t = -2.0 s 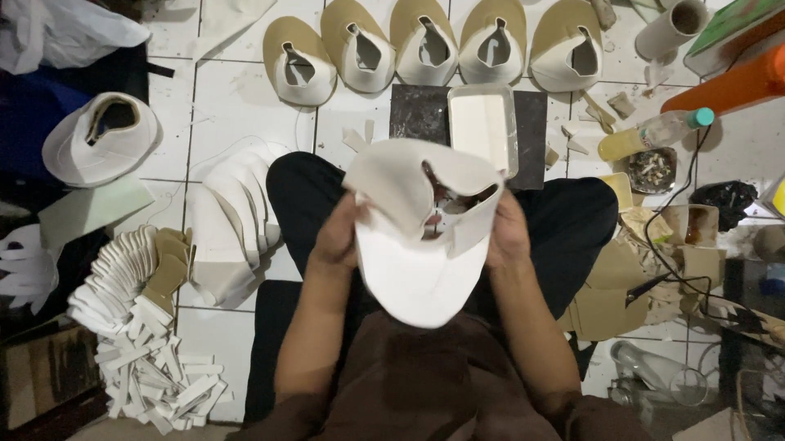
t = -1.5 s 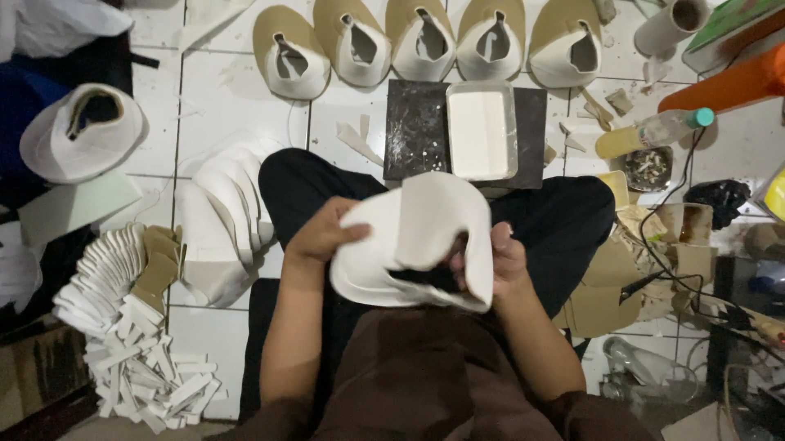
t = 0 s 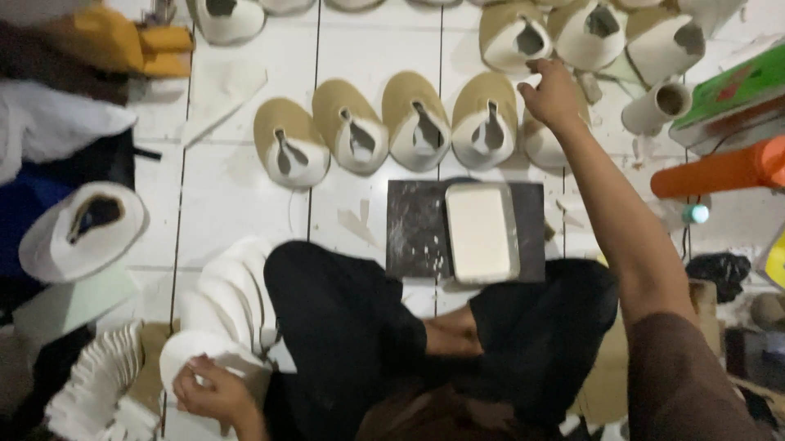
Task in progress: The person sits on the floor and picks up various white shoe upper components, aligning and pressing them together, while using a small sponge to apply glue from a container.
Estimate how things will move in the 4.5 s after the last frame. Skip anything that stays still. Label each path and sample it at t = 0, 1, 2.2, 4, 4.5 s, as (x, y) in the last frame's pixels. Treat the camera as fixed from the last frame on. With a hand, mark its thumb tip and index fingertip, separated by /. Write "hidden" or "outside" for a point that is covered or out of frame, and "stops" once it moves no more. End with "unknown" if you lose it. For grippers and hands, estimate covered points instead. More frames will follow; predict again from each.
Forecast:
white shoe upper with tan lining: (515, 37) (433, 233) (440, 313) hidden (216, 305)
white shoe upper with tan lining: (589, 33) (589, 33) hidden (611, 14) (485, 356)
left hand: (188, 360)/(199, 359) (379, 294)/(402, 228) (381, 307)/(399, 303) (149, 307)/(117, 321) (399, 359)/(406, 268)
right hand: (523, 84)/(529, 64) (510, 212)/(486, 148) (570, 312)/(525, 318) (632, 12)/outside (528, 316)/(466, 260)

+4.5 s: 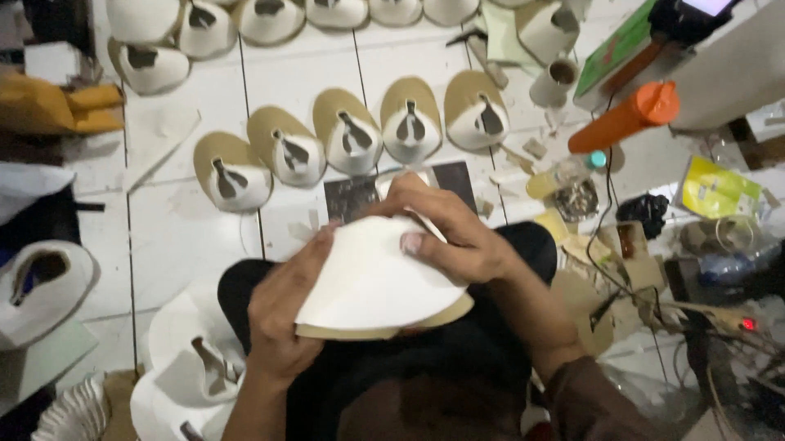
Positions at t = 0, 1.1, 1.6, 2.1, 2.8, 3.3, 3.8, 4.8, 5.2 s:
white shoe upper with tan lining: (380, 279) (409, 330) (393, 312) (220, 303) (166, 373) stops
white shoe upper with tan lining: (548, 31) (548, 31) (548, 31) (548, 31) (548, 31) (529, 52) (504, 97) (348, 387) (367, 360)
left hand: (323, 307)/(323, 236) (349, 308)/(354, 281) (283, 312)/(351, 281) (175, 346)/(184, 328) unknown
right hand: (408, 241)/(365, 216) (515, 270)/(461, 289) (467, 278)/(451, 289) (286, 379)/(265, 349) (464, 122)/(465, 113) (546, 67)/(548, 59) unknown

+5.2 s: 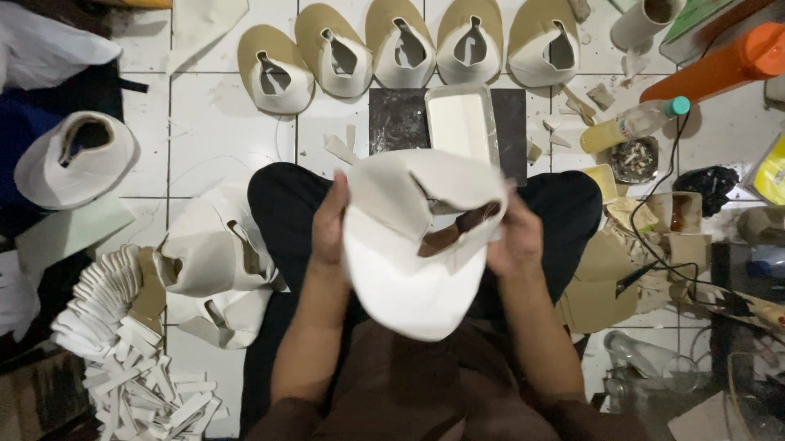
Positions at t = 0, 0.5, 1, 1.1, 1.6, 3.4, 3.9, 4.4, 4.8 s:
white shoe upper with tan lining: (420, 243) (437, 186) (373, 209) (385, 190) (215, 221) hidden (128, 270) (170, 329) (170, 329)
white shoe upper with tan lining: (275, 70) (275, 70) (275, 70) (275, 70) (275, 70) (275, 70) (275, 70) (234, 96) (316, 199)
left hand: (372, 209)/(394, 190) (380, 233)/(394, 208) (287, 195)/(316, 172) (323, 210)/(357, 185) (156, 224)/(171, 218) unknown
right hand: (503, 200)/(482, 182) (556, 196)/(514, 171) (491, 224)/(459, 211) (482, 207)/(458, 189) (362, 261)/(335, 244) outside (644, 8)/outside unknown

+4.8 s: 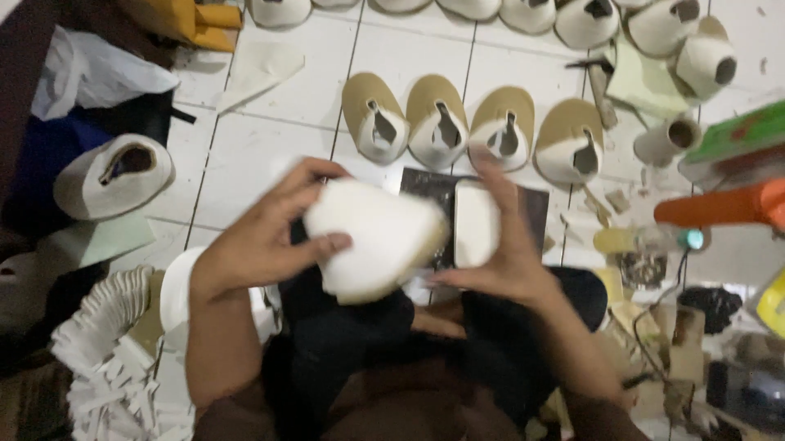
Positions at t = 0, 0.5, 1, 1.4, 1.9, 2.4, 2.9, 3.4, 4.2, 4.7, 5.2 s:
white shoe upper with tan lining: (372, 240) (340, 356) (376, 390) (371, 320) (333, 341) (298, 252) (242, 200) (238, 195) stops
white shoe upper with tan lining: (374, 118) (374, 118) (374, 118) (374, 118) (374, 118) (374, 118) (374, 118) (380, 125) (376, 326) (377, 341) (380, 337)
left hand: (344, 240)/(342, 202) (336, 320)/(345, 269) (352, 316)/(365, 317) (329, 304)/(343, 266) (280, 276)/(304, 269) (255, 213)/(271, 210) (207, 199)/(195, 189) (368, 135)/(367, 127) (344, 327)/(354, 268) (339, 285)/(362, 281) (319, 304)/(336, 286)
right hand: (433, 276)/(478, 174) (396, 351)/(396, 341) (463, 294)/(432, 309) (476, 265)/(435, 257) (461, 305)/(428, 308) (406, 262)/(366, 260) (451, 308)/(428, 297) (470, 333)/(454, 315) (425, 354)/(420, 341) (446, 288)/(429, 298) (493, 325)/(460, 330)

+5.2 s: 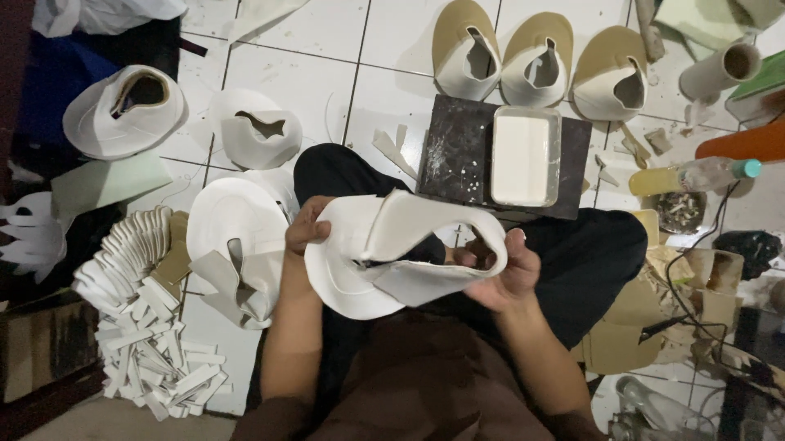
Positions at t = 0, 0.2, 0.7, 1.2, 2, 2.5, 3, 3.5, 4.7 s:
white shoe upper with tan lining: (402, 252) (399, 201) (321, 105) (258, 131) (253, 105) (253, 105) (253, 105) (253, 105) hidden
white shoe upper with tan lining: (466, 50) (466, 50) (466, 50) (466, 50) (426, 87) (465, 194) (427, 256) (424, 258) (245, 87)
white shoe upper with tan lining: (536, 60) (536, 60) (536, 60) (536, 60) (536, 60) (536, 60) (536, 60) (536, 60) (517, 48)
left hand: (337, 233)/(353, 217) (332, 230)/(377, 208) (267, 93)/(280, 97) (237, 125)/(212, 138) (379, 153)/(316, 56) (418, 207)/(401, 142) (382, 181)/(423, 178) (374, 234)/(385, 227) (177, 103)/(149, 102)
right hand: (517, 238)/(484, 242) (491, 234)/(473, 209) (413, 165)/(386, 154) (473, 142)/(471, 133) (438, 75)/(460, 68) (473, 228)/(515, 180) (522, 212)/(485, 212) (534, 226)/(502, 214) (528, 79)/(525, 59)

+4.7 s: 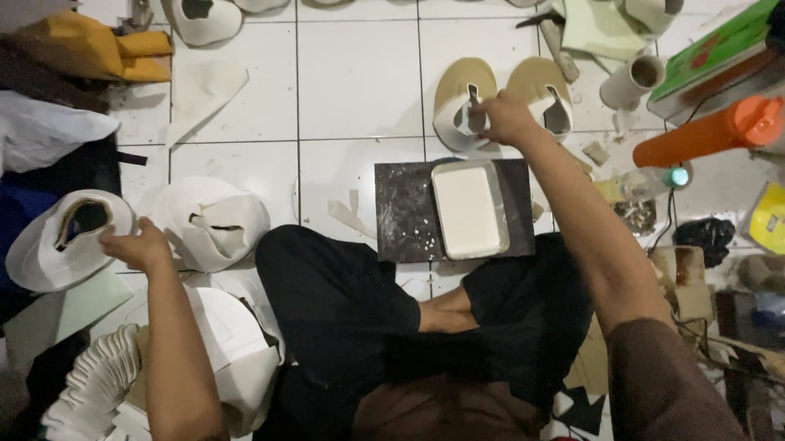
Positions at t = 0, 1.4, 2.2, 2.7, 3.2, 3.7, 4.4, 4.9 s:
white shoe upper with tan lining: (465, 105) (402, 319) (411, 272) (320, 204) (204, 220) (217, 208) stops
white shoe upper with tan lining: (542, 98) (542, 98) (542, 98) (542, 98) (541, 97) (542, 43) (422, 279) (447, 287)
left hand: (143, 220)/(115, 227) (381, 292)/(396, 269) (328, 263)/(341, 242) (248, 207)/(266, 193) (169, 252)/(171, 244) (156, 203)/(85, 187) (402, 283)/(394, 239) (399, 283)/(413, 257)
right hand: (482, 132)/(475, 114) (478, 279)/(453, 261) (516, 280)/(484, 259) (410, 262)/(389, 242) (544, 138)/(546, 121) (590, 29)/(582, 25) (449, 300)/(443, 285) (541, 240)/(497, 253)

